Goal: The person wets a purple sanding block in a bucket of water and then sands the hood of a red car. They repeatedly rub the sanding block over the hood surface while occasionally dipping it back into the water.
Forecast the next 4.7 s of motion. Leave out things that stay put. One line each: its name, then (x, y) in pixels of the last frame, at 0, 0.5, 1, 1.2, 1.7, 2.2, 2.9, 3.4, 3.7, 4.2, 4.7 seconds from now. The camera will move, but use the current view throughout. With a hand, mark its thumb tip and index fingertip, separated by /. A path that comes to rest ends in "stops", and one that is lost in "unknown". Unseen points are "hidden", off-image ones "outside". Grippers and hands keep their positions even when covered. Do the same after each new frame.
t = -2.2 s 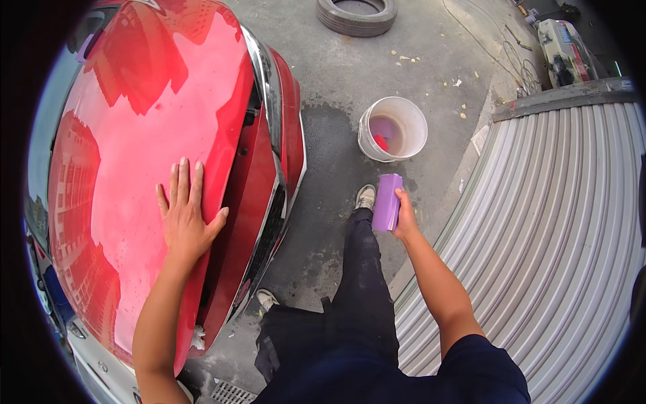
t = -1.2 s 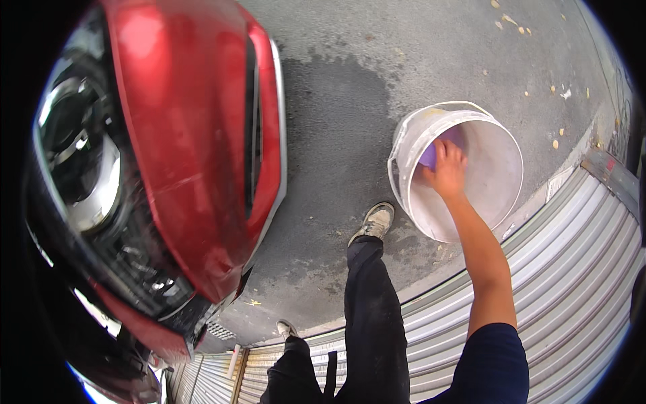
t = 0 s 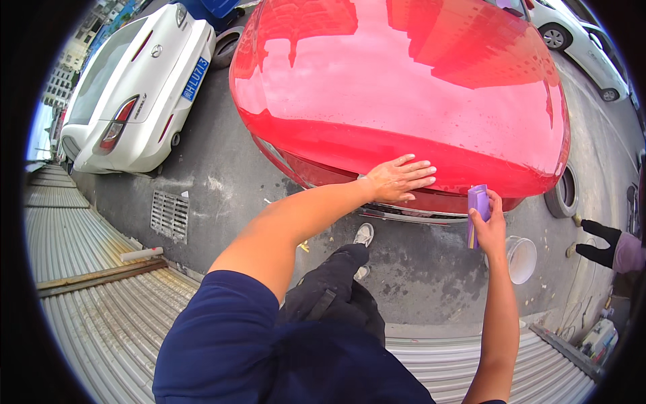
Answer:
purple sanding block: (477, 212) (439, 214) (423, 195) (418, 189) (359, 176) (397, 182) (364, 179) (365, 177) (383, 182) (389, 180) (381, 178)
left hand: (414, 197)/(433, 177) (338, 143)/(362, 122) (355, 126)/(378, 105) (353, 128)/(379, 115) (352, 135)/(383, 126) (357, 135)/(390, 136) (356, 135)/(389, 136) unknown
right hand: (472, 213)/(487, 193) (437, 206)/(458, 203) (427, 184)/(443, 195) (422, 178)/(439, 191) (365, 168)/(376, 183) (401, 173)/(412, 191) (370, 172)/(381, 188) (372, 170)/(383, 185) (383, 173)/(395, 187) (389, 173)/(402, 186) (382, 170)/(396, 183)

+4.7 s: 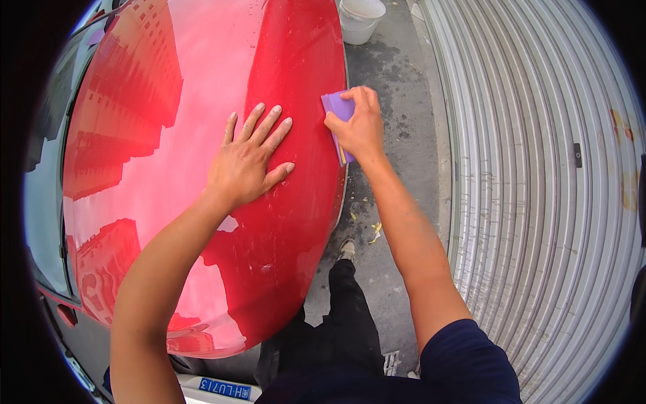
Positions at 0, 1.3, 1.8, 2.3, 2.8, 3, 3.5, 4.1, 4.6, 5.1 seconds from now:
purple sanding block: (340, 124) (327, 231) (331, 192) (328, 246) (336, 190) (346, 143) (345, 120) (348, 84) (344, 93) (333, 191)
right hand: (329, 124)/(345, 106) (317, 227)/(332, 210) (321, 206)/(337, 188) (319, 242)/(330, 227) (327, 188)/(342, 170) (333, 145)/(350, 128) (334, 124)/(351, 109) (336, 82)/(352, 67) (334, 97)/(349, 80) (324, 196)/(336, 176)

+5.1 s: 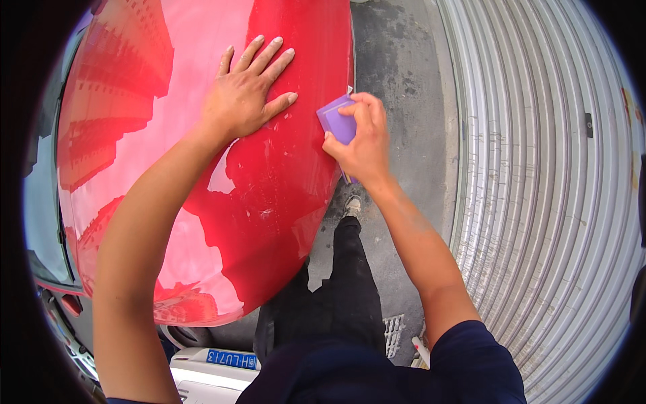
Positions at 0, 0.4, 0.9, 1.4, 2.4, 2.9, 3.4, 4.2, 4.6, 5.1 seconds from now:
purple sanding block: (340, 128) (334, 167) (335, 137) (332, 189) (341, 42) (417, 88) (414, 152) (383, 215) (363, 266) (357, 250)
right hand: (330, 134)/(344, 112) (327, 167)/(340, 145) (327, 161)/(342, 140) (324, 186)/(335, 166) (331, 37)/(345, 20) (427, 71)/(414, 68) (432, 141)/(404, 132) (407, 197)/(374, 186) (357, 234)/(336, 235) (387, 258)/(367, 227)

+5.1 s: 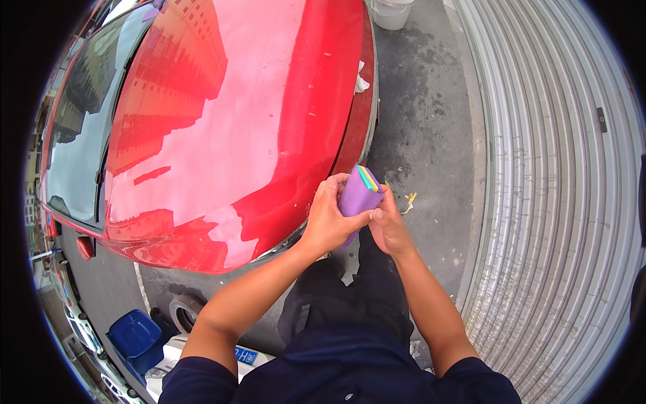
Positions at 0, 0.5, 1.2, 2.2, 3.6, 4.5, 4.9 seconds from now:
purple sanding block: (357, 200) (366, 176) (348, 138) (350, 149) (341, 138) stops
left hand: (369, 214)/(345, 180) (333, 154)/(311, 130) (303, 138)/(290, 101) (302, 136)/(295, 101) unknown
right hand: (382, 204)/(369, 184) (358, 173)/(372, 153) (336, 143)/(350, 121) (340, 146)/(353, 126) (332, 138)/(344, 116) stops

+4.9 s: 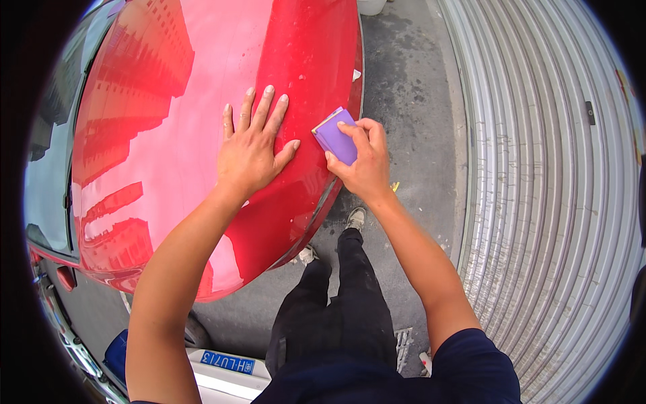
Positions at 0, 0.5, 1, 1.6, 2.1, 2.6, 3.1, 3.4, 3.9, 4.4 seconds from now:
purple sanding block: (337, 137) (346, 84) (350, 64) (355, 49) (350, 31) (333, 146) (398, 210) (401, 194) (351, 112) (343, 128)
right hand: (329, 141)/(342, 113) (336, 86)/(351, 64) (340, 74)/(355, 52) (347, 51)/(358, 31) (341, 29)/(352, 13) (329, 164)/(339, 133) (411, 198)/(391, 182) (415, 181)/(392, 171) (344, 128)/(350, 100) (334, 150)/(340, 123)

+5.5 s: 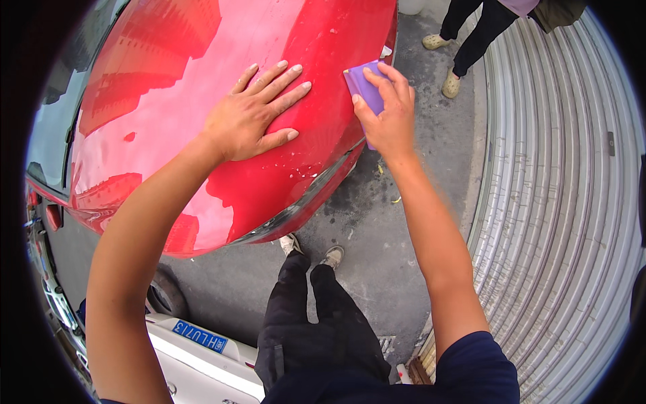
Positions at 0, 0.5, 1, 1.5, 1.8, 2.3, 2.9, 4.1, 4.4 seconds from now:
purple sanding block: (366, 98) (362, 98) (355, 98) (357, 80) (360, 76) (359, 98) (394, 60) (366, 119) (377, 71)
right hand: (356, 104)/(367, 78) (353, 98)/(362, 74) (344, 90)/(355, 66) (347, 90)/(356, 63) (353, 87)/(362, 61) (349, 100)/(357, 73) (384, 58)/(401, 37) (350, 139)/(362, 105) (360, 86)/(373, 58)

